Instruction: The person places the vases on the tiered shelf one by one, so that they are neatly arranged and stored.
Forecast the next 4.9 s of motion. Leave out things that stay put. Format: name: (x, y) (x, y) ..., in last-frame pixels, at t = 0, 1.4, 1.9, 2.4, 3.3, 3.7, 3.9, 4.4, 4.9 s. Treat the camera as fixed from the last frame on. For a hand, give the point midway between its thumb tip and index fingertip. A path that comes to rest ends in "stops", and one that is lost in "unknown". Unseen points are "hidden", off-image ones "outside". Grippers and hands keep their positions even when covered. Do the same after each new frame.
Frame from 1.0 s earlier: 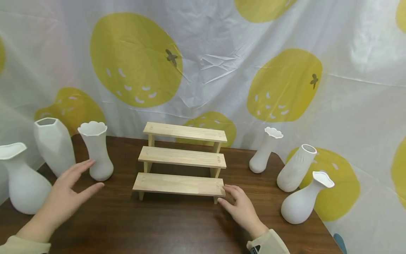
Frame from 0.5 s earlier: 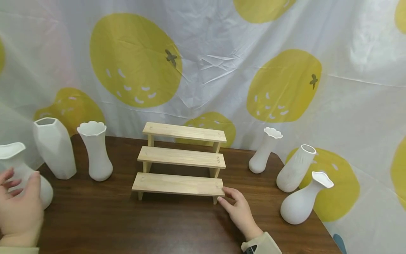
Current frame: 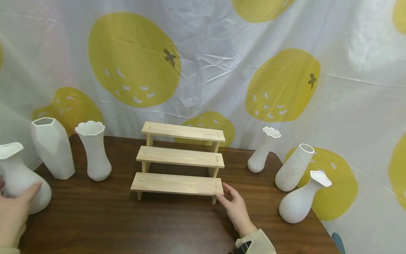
white bulbous vase with flared lip: (23, 180) (27, 179) (54, 175) (96, 167) (143, 158) (157, 156) (162, 157) (167, 159) (168, 160)
left hand: (31, 175) (40, 179) (70, 178) (107, 171) (150, 159) (163, 157) (168, 159) (173, 160) (174, 162)

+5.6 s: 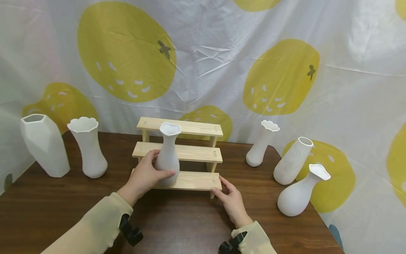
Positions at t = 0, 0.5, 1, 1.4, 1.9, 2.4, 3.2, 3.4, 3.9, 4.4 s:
left hand: (174, 159) (172, 159) (153, 162) (141, 168) (139, 173) stops
right hand: (218, 178) (217, 178) (217, 178) (217, 178) (218, 178) (219, 178) (275, 170) (291, 174) (305, 183) (294, 186)

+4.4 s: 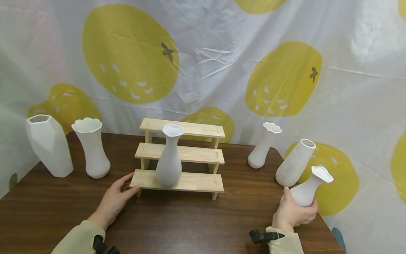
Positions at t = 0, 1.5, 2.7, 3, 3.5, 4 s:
white bulbous vase with flared lip: (304, 194) (284, 178) (223, 161) (217, 161) (209, 161) (203, 161)
right hand: (296, 188) (276, 179) (223, 165) (217, 164) (209, 164) (203, 164)

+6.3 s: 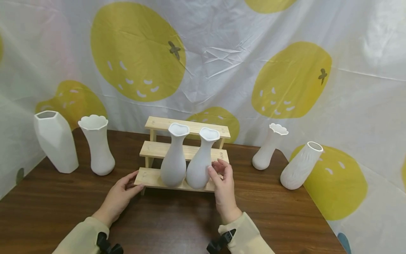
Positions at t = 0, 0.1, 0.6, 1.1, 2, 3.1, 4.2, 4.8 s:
right hand: (215, 161) (221, 161) (244, 161) (267, 164) (295, 167) (296, 162) (294, 162) (291, 164)

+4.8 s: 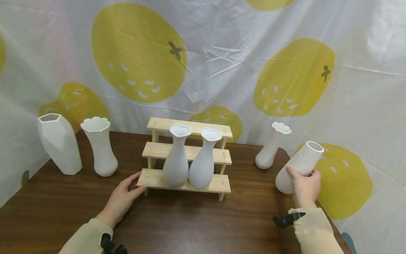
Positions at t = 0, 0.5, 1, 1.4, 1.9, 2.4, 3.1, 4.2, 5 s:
white textured tapered vase: (299, 168) (289, 161) (270, 148) (256, 140) (242, 132) (232, 129) (221, 128) (218, 127) (218, 127)
right hand: (294, 163) (284, 157) (267, 147) (254, 139) (241, 132) (230, 129) (221, 128) (219, 130) (231, 136)

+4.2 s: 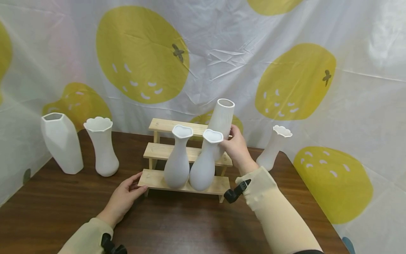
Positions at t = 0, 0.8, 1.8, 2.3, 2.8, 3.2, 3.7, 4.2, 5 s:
right hand: (221, 132) (232, 138) (229, 174) (226, 180) stops

